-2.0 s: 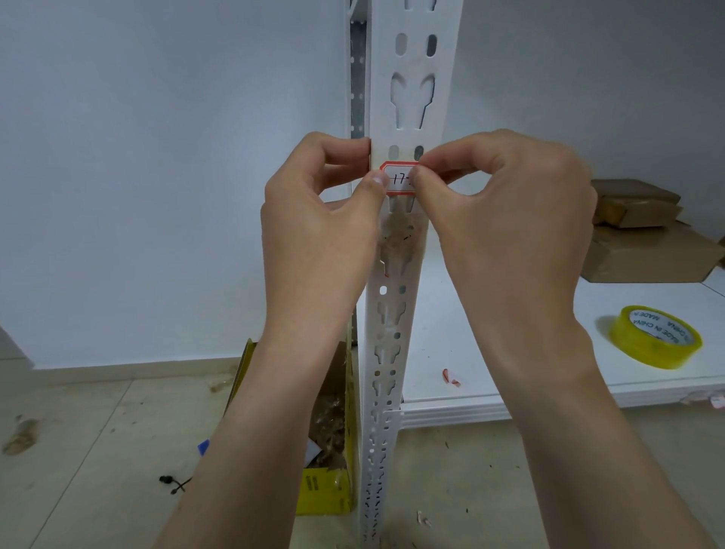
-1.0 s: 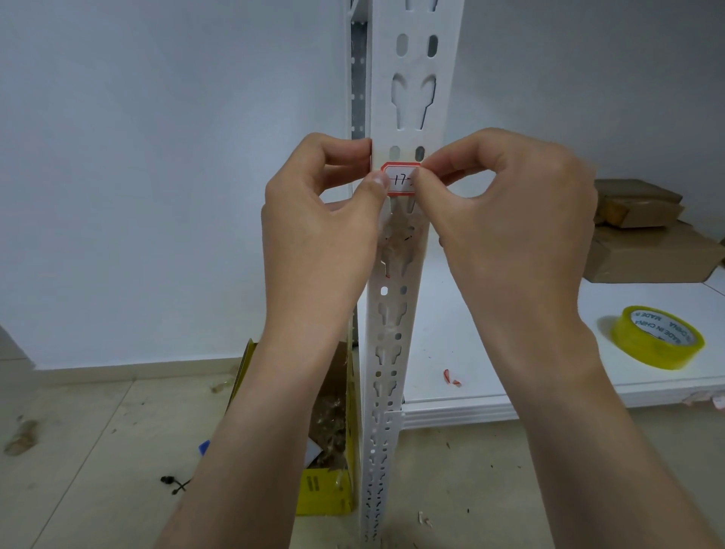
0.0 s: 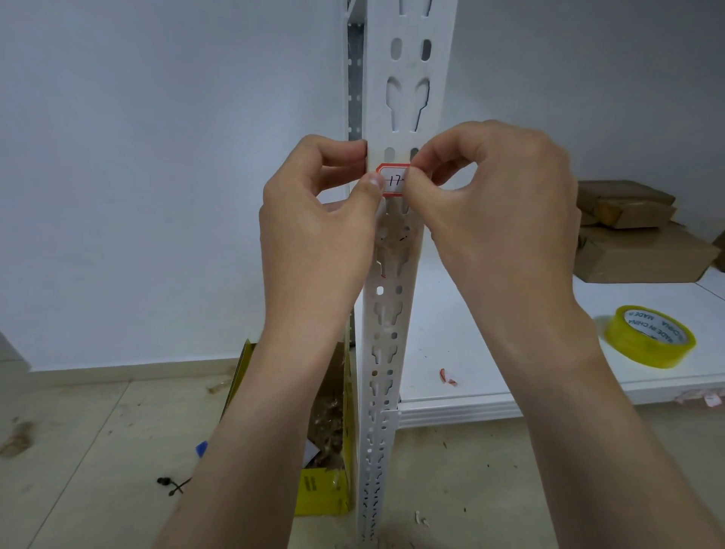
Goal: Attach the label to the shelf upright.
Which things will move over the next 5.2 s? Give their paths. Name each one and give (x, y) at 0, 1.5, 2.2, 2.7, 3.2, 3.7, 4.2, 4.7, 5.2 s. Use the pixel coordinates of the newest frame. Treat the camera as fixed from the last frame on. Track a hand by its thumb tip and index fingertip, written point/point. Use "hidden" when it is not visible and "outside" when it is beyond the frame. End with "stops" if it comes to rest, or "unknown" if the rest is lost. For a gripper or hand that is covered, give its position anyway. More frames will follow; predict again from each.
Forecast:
right hand: (407, 153)/(412, 160) (421, 150)/(424, 144) (406, 146)/(419, 153) (422, 153)/(423, 160) (415, 148)/(419, 156) (408, 146)/(416, 151) (406, 152)/(416, 161) (414, 151)/(419, 157) (406, 148)/(422, 155)

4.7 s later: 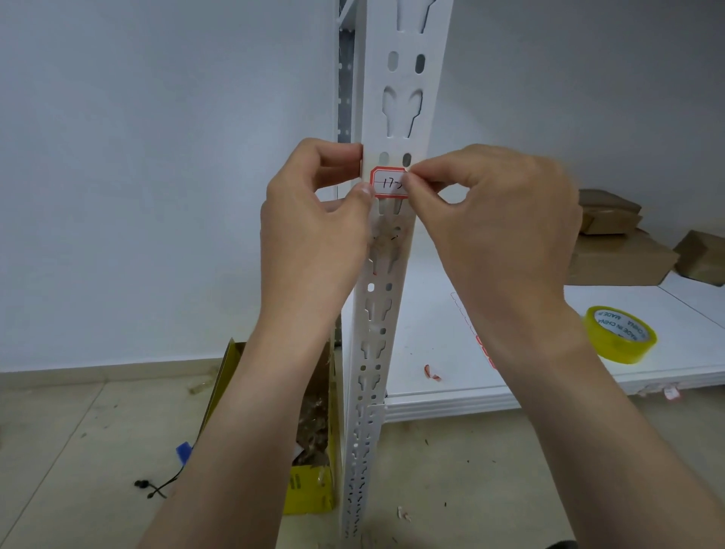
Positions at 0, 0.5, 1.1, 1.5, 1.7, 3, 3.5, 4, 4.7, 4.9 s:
right hand: (408, 156)/(412, 161) (400, 152)/(414, 160) (403, 160)/(411, 174) (402, 166)/(408, 162) (404, 159)/(406, 164) (403, 167)/(404, 178) (405, 166)/(403, 175) (401, 164)/(398, 168) (397, 165)/(401, 173) (400, 160)/(403, 158)

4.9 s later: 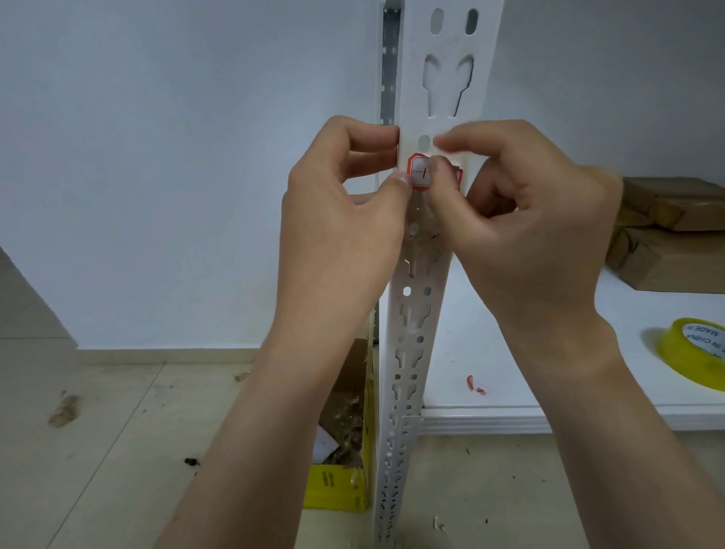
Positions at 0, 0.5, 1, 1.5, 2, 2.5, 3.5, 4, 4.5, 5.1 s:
white label with red border: (421, 171) (418, 169) (418, 166) (432, 174) (436, 176) (426, 173) (438, 175) stops
left hand: (412, 157)/(400, 135) (406, 162)/(399, 139) (404, 163)/(400, 140) (405, 163)/(401, 137) (401, 165)/(400, 136) (413, 159)/(398, 131) (416, 150)/(401, 142) (416, 144)/(404, 136) (408, 158)/(397, 155) (408, 141)/(386, 149)
right hand: (443, 144)/(446, 143) (432, 152)/(435, 162) (425, 166)/(428, 174) (431, 155)/(423, 155) (429, 160)/(421, 164) (444, 159)/(443, 164) (488, 165)/(480, 168) (488, 166)/(480, 168) (495, 165)/(487, 169) (494, 153)/(483, 156)

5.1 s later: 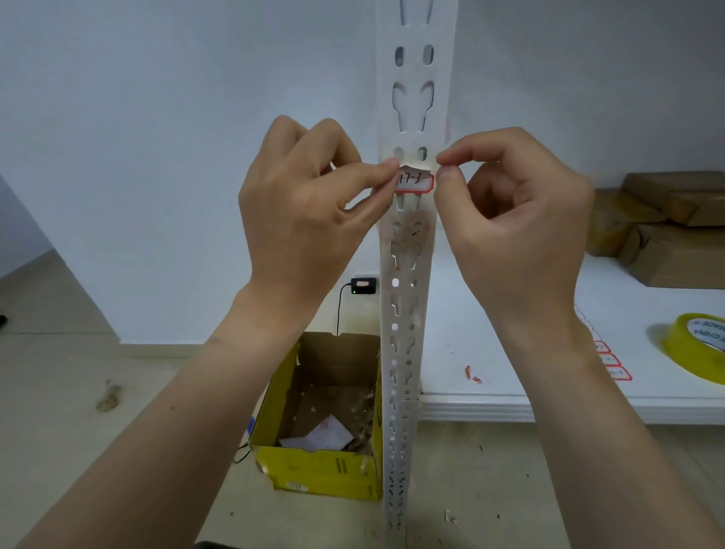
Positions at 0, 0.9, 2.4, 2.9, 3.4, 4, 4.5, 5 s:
left hand: (385, 152)/(369, 159) (383, 133)/(370, 142) (393, 138)/(377, 153) (380, 148)/(373, 143) (384, 145)/(364, 157) (393, 158)/(378, 166) (384, 161)/(373, 145) (388, 163)/(378, 169)
right hand: (455, 161)/(445, 164) (461, 159)/(455, 161) (467, 162)/(457, 165) (459, 162)/(453, 164) (452, 170)/(443, 173) (443, 181)/(434, 181) (449, 178)/(440, 179) (452, 176)/(443, 176)

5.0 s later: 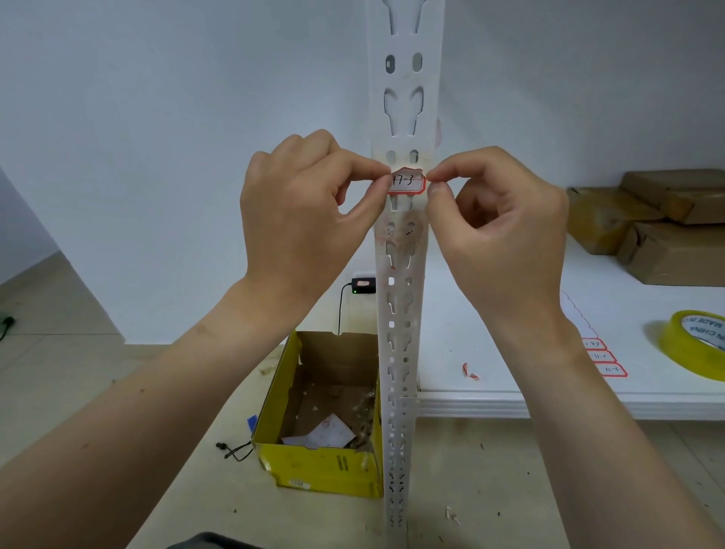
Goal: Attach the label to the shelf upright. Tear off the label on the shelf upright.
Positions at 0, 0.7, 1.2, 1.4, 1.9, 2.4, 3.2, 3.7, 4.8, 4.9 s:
left hand: (381, 166)/(371, 171) (383, 172)/(379, 177) (353, 169)/(358, 159) (363, 181)/(374, 169) (345, 203)/(378, 176) (359, 164)/(366, 144) (361, 166)/(374, 150) (362, 164)/(375, 149) (383, 172)/(373, 145) (383, 173)/(373, 144)
right hand: (442, 177)/(433, 178) (440, 174)/(435, 178) (417, 184)/(412, 187) (411, 182)/(404, 188) (391, 173)/(385, 185) (398, 180)/(390, 198) (403, 186)/(399, 204) (408, 187)/(410, 206) (408, 178)/(408, 196) (408, 176)/(410, 194)

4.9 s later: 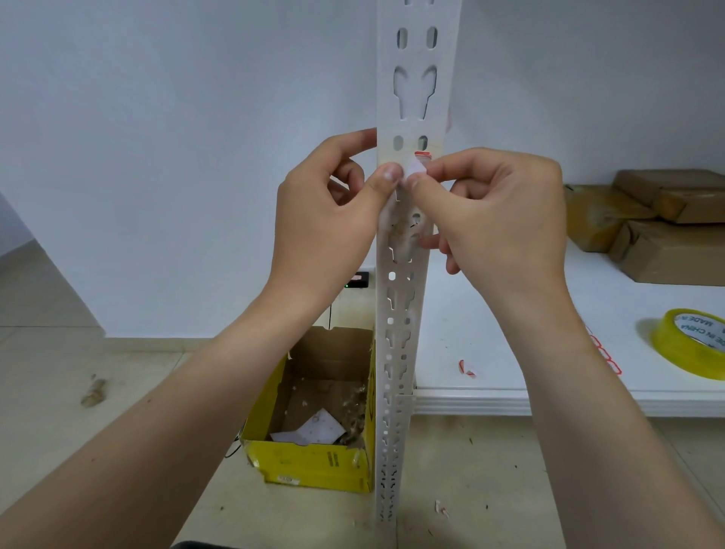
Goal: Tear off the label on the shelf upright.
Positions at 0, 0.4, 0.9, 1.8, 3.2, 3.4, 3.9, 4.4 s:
white label with red border: (415, 165) (421, 169) (428, 170) (424, 171) (382, 151) stops
left hand: (387, 160)/(376, 129) (387, 162)/(378, 132) (371, 157)/(381, 140) (407, 167)/(405, 163) (358, 145)/(377, 155) stops
right hand: (415, 164)/(417, 183) (417, 158)/(429, 186) (428, 168)/(448, 196) (400, 204)/(438, 191) (431, 155)/(432, 157) (430, 158)/(431, 159) (443, 162)/(455, 147) (433, 157)/(440, 159)

